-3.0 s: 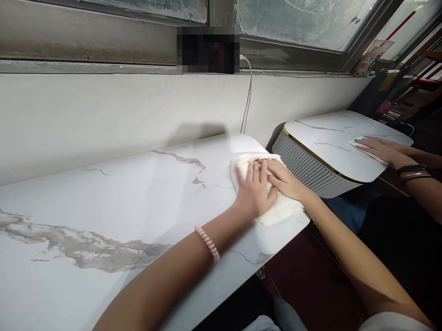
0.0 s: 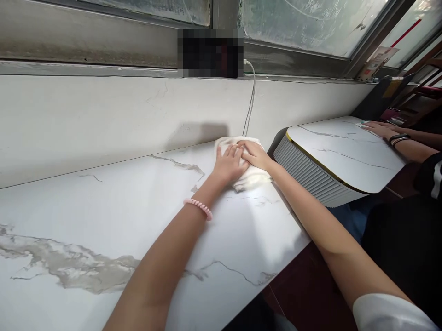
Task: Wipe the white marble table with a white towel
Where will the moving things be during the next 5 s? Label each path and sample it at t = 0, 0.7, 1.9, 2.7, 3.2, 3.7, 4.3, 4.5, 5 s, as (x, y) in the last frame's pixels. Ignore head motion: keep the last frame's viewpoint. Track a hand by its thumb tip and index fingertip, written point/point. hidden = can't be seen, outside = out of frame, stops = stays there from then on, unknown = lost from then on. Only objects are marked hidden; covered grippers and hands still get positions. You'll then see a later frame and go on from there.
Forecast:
white towel: (242, 164) (223, 162) (235, 246) (187, 182) (173, 171) (159, 184) (167, 247) (173, 284) (117, 314)
left hand: (248, 161)/(242, 148) (229, 156)/(224, 146) (243, 243)/(235, 210) (188, 179)/(190, 162) (173, 166)/(176, 154) (157, 181)/(161, 165) (170, 243)/(172, 210) (177, 277)/(178, 236) (120, 310)/(131, 256)
right hand: (240, 153)/(236, 149) (225, 152)/(219, 148) (235, 232)/(222, 210) (185, 171)/(180, 165) (171, 160)/(166, 156) (156, 173)/(150, 167) (165, 232)/(154, 215) (170, 264)/(158, 238) (114, 292)/(106, 265)

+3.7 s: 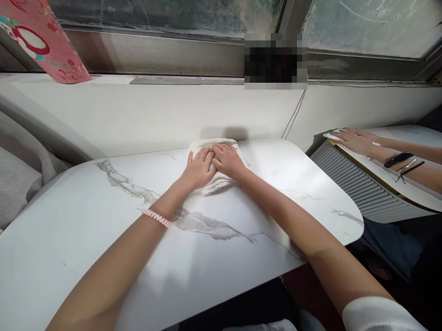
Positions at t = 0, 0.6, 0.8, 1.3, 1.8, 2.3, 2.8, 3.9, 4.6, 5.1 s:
white towel: (215, 166) (225, 212) (232, 237) (198, 244) (177, 192) (176, 171) (166, 164) (149, 245) (80, 311) (106, 213)
left hand: (216, 163)/(217, 152) (228, 209)/(228, 186) (235, 233)/(233, 205) (200, 241)/(202, 211) (177, 192)/(184, 175) (173, 167)/(178, 155) (161, 160)/(166, 150) (143, 252)/(150, 224) (69, 306)/(89, 253) (101, 211)/(113, 190)
right hand: (214, 157)/(209, 153) (226, 199)/(217, 187) (232, 222)/(221, 203) (197, 229)/(189, 212) (175, 184)/(170, 177) (172, 160)/(168, 158) (160, 155)/(157, 152) (136, 239)/(131, 225) (43, 311)/(23, 286) (82, 208)/(76, 198)

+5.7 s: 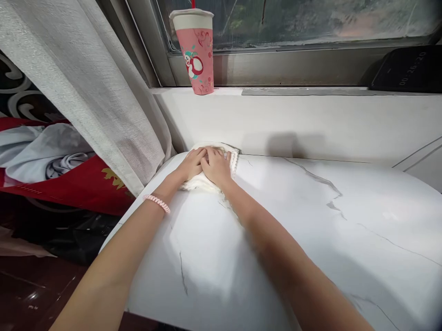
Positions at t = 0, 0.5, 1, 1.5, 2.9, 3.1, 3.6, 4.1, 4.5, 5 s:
white towel: (210, 167) (193, 165) (169, 192) (148, 246) (197, 166) (201, 164) (212, 172) (207, 201) (185, 257) (212, 302)
left hand: (208, 161)/(214, 154) (189, 161)/(195, 154) (166, 186)/(176, 176) (137, 245)/(149, 215) (193, 164)/(197, 152) (199, 162)/(201, 151) (208, 169)/(211, 156) (202, 200)/(210, 179) (177, 252)/(186, 217) (209, 288)/(215, 248)
right hand: (205, 158)/(202, 152) (186, 157)/(185, 151) (156, 183)/(159, 175) (122, 246)/(126, 224) (190, 159)/(189, 151) (196, 157)/(194, 149) (207, 165)/(206, 155) (199, 197)/(200, 179) (167, 263)/(172, 228) (203, 308)/(198, 258)

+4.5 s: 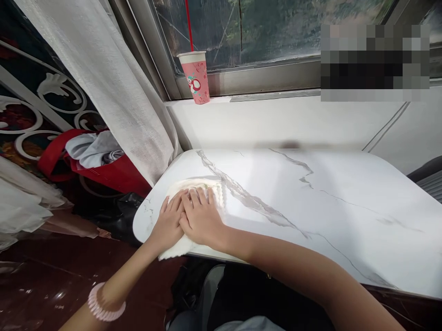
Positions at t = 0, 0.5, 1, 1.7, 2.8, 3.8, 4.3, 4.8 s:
white towel: (193, 215) (210, 235) (232, 200) (237, 158) (257, 186) (291, 226) (287, 186) (285, 161)
left hand: (187, 214)/(192, 191) (209, 231)/(211, 204) (225, 199)/(232, 180) (236, 154)/(236, 146) (254, 185)/(254, 170) (294, 227)/(293, 200) (289, 183)/(285, 167) (288, 156)/(287, 147)
right hand: (181, 214)/(183, 195) (204, 234)/(200, 210) (226, 196)/(223, 179) (236, 151)/(232, 143) (256, 181)/(249, 169) (294, 226)/(284, 201) (287, 180)/(278, 168) (285, 155)/(279, 146)

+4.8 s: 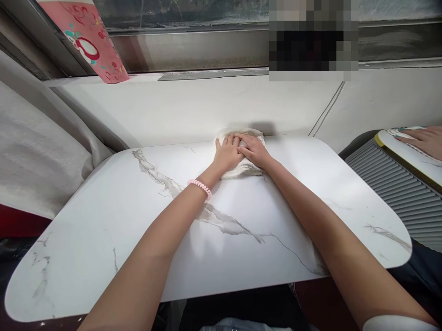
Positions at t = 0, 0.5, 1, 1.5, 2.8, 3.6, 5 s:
white towel: (240, 154) (248, 153) (264, 161) (277, 189) (337, 222) (298, 159) (306, 160)
left hand: (242, 149)/(241, 138) (250, 147)/(245, 137) (268, 158)/(263, 145) (281, 182)/(273, 164) (361, 233)/(337, 198) (311, 156)/(299, 143) (320, 157)/(303, 144)
right hand: (239, 148)/(232, 138) (246, 147)/(240, 137) (265, 157)/(258, 146) (276, 183)/(266, 167) (343, 207)/(326, 192) (301, 144)/(292, 142) (310, 151)/(298, 143)

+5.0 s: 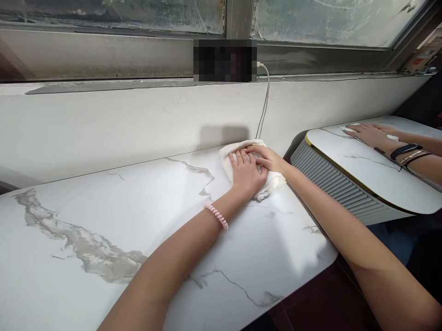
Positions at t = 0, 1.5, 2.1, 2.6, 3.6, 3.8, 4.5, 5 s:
white towel: (252, 169) (302, 226) (291, 220) (258, 167) (247, 160) (247, 165) (269, 211) (277, 237)
left hand: (262, 165)/(248, 153) (324, 230)/(299, 199) (313, 215)/(293, 188) (266, 164)/(257, 151) (253, 157)/(246, 147) (254, 162)/(247, 151) (283, 213)/(267, 189) (296, 238)/(276, 211)
right hand: (253, 159)/(243, 153) (310, 218)/(294, 199) (296, 201)/(283, 186) (261, 158)/(252, 152) (250, 152)/(243, 146) (249, 156)/(243, 150) (272, 201)/(261, 188) (279, 223)/(267, 207)

